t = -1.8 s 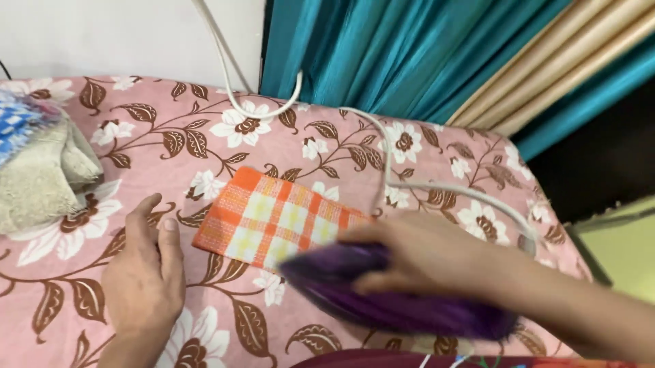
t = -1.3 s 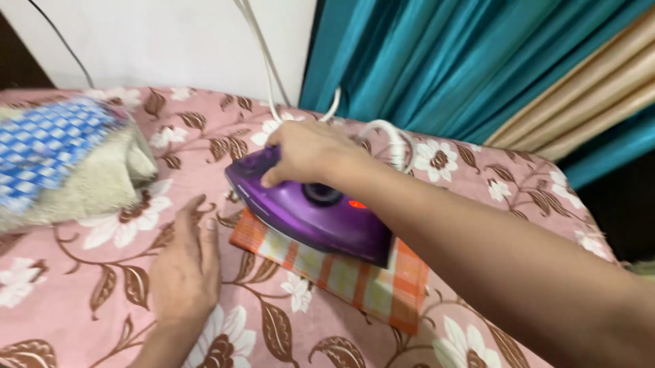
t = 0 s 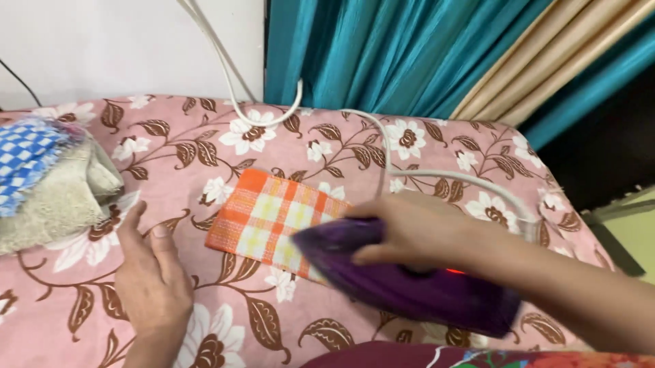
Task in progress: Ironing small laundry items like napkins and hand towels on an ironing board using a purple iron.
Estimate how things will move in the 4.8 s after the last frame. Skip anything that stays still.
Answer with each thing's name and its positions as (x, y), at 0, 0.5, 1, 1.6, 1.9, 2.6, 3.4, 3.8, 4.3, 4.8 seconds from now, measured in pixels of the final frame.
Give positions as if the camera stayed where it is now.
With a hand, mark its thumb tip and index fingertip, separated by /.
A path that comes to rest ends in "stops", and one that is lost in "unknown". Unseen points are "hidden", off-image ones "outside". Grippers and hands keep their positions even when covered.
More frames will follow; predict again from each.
purple iron: (409, 278) (318, 226) (450, 247) (549, 264) (546, 260) (506, 240) (350, 244) (332, 229) (516, 215) (527, 212)
orange plaid napkin: (292, 225) (292, 225) (292, 225) (410, 243) (429, 256) (324, 232) (275, 205) (275, 205) (339, 212) (405, 245)
left hand: (161, 225)/(142, 203) (168, 222)/(150, 198) (197, 220)/(185, 212) (423, 275)/(411, 267) (423, 252)/(403, 242) (280, 247)/(270, 240) (208, 252)/(201, 240) (199, 259)/(206, 254) (299, 184)/(297, 197) (371, 271)/(363, 249)
right hand: (351, 264)/(341, 220) (268, 213)/(269, 181) (396, 222)/(394, 185) (497, 238)/(491, 199) (498, 235)/(495, 199) (464, 217)/(455, 170) (307, 245)/(281, 199) (286, 224)/(277, 185) (516, 206)/(519, 152) (524, 190)/(530, 141)

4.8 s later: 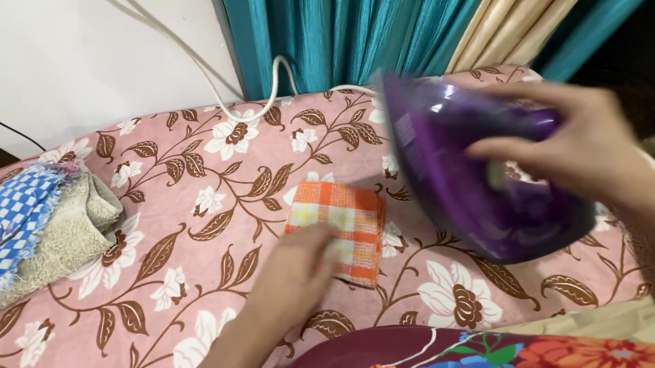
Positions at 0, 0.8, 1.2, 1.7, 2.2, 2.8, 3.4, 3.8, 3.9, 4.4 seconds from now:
purple iron: (486, 174) (345, 251) (340, 237) (482, 207) (511, 206) (540, 191) (539, 194) (526, 194) (517, 200) (443, 219)
orange plaid napkin: (338, 230) (304, 280) (304, 280) (290, 225) (277, 200) (307, 220) (291, 226) (280, 229) (277, 230) (264, 231)
left hand: (332, 258)/(328, 237) (204, 253)/(177, 225) (197, 247)/(179, 227) (250, 224)/(246, 222) (221, 160)/(225, 171) (364, 256)/(350, 228) (332, 188)/(327, 186) (235, 236)/(238, 240) (236, 221)/(231, 222) (229, 235)/(194, 207)
right hand: (477, 151)/(479, 95) (292, 241)/(279, 201) (285, 233)/(286, 202) (451, 186)/(448, 135) (486, 175)/(490, 129) (534, 153)/(546, 108) (532, 157)/(543, 110) (513, 160)/(523, 113) (500, 169)/(508, 119) (404, 198)/(397, 146)

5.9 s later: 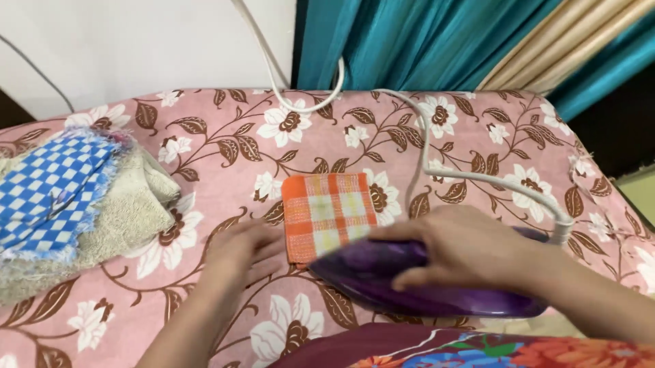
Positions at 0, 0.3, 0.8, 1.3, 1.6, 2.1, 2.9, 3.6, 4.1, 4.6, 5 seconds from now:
purple iron: (435, 278) (477, 248) (514, 219) (508, 222) (505, 226) (384, 228) (390, 220) (449, 259) (546, 222) (467, 229) (406, 221)
orange plaid napkin: (327, 215) (313, 201) (359, 224) (353, 222) (359, 223) (359, 253) (359, 253) (359, 253) (342, 108) (359, 243) (359, 243)
left hand: (261, 226)/(266, 223) (288, 179)/(285, 181) (363, 277)/(356, 244) (352, 256)/(348, 256) (374, 274)/(365, 264) (269, 215)/(257, 190) (257, 223)/(239, 197) (274, 185)/(270, 184) (322, 156)/(310, 161) (295, 220)/(284, 186) (270, 217)/(256, 190)
right hand: (393, 288)/(366, 229) (465, 237)/(453, 180) (514, 190)/(517, 150) (510, 192)/(515, 149) (503, 193)/(506, 152) (351, 214)/(339, 177) (344, 209)/(333, 174) (405, 246)/(388, 209) (539, 205)/(526, 145) (443, 215)/(423, 164) (365, 199)/(360, 165)

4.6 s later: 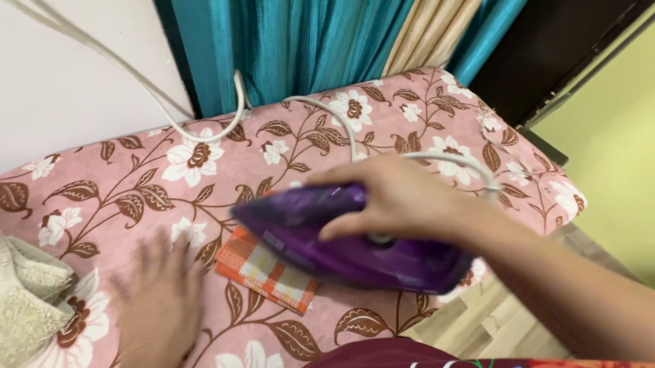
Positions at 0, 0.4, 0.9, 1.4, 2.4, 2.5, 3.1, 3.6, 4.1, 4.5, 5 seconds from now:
purple iron: (363, 243) (322, 239) (308, 255) (335, 260) (435, 118) (434, 119) (443, 132) (430, 160) stops
orange plaid napkin: (266, 266) (266, 266) (266, 266) (266, 266) (273, 264) (265, 264) (262, 237) (282, 284) outside hidden hidden
left hand: (205, 264)/(188, 229) (170, 269)/(152, 242) (164, 271)/(141, 247) (158, 270)/(134, 246) (230, 262)/(224, 262) (223, 268)/(212, 262) (247, 227)/(236, 225) (273, 282)/(286, 276) outside unknown
right hand: (328, 240)/(307, 184) (257, 233)/(254, 194) (241, 240)/(241, 196) (267, 250)/(263, 209) (439, 122)/(459, 105) (447, 136)/(458, 131) (456, 150)/(460, 156) (400, 236)/(412, 216) outside unknown

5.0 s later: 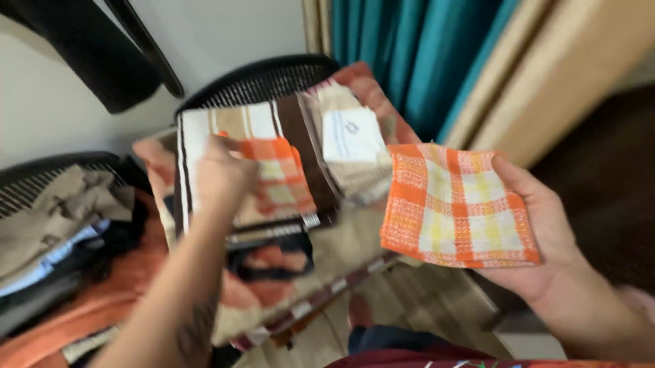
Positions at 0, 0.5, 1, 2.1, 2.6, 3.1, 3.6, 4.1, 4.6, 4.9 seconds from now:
orange plaid napkin: (457, 208) (381, 124) (279, 153) (264, 137) (315, 136) (315, 136) hidden hidden hidden hidden
orange plaid napkin: (271, 179) (288, 178) (264, 181) hidden hidden (333, 152) hidden hidden hidden hidden
left hand: (252, 162)/(234, 148) (269, 175)/(248, 160) (256, 155)/(252, 157) (265, 140)/(248, 140) (296, 148)/(285, 127) (496, 332)/(504, 307) outside unknown
right hand: (497, 157)/(454, 158) (394, 108)/(369, 111) (283, 136)/(302, 116) (270, 181)/(274, 135) (339, 183)/(353, 148) outside outside unknown

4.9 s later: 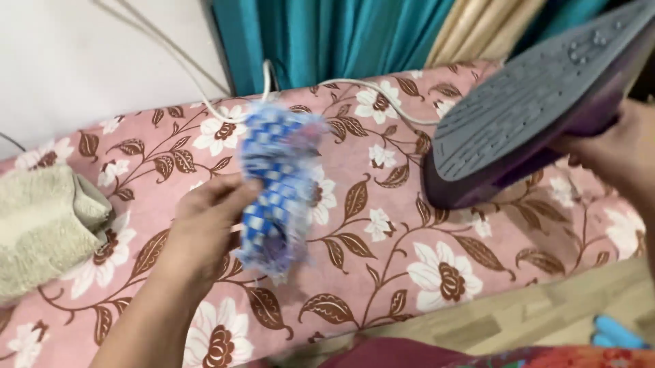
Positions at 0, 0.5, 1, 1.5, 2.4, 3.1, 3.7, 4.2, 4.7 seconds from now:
purple iron: (532, 118) (512, 102) stops
blue and white checkered cloth: (278, 186) (261, 223) (245, 203) (250, 236) (358, 135) (245, 202) (277, 236) (276, 257) (263, 227)
left hand: (262, 193)/(263, 196) (243, 223)/(215, 203) (243, 218)/(234, 191) (207, 190)/(237, 216) (200, 116)/(191, 48) (221, 194)/(218, 190) (192, 275)/(215, 257) (196, 220)/(190, 203) (264, 251)/(258, 209)
right hand: (554, 141)/(569, 125) (356, 234)/(363, 218) (260, 184)/(263, 187) (254, 180)/(254, 152) (403, 77)/(371, 87) (413, 46)/(371, 53) (392, 234)/(401, 213) (335, 175)/(341, 162) (373, 257)/(382, 220)

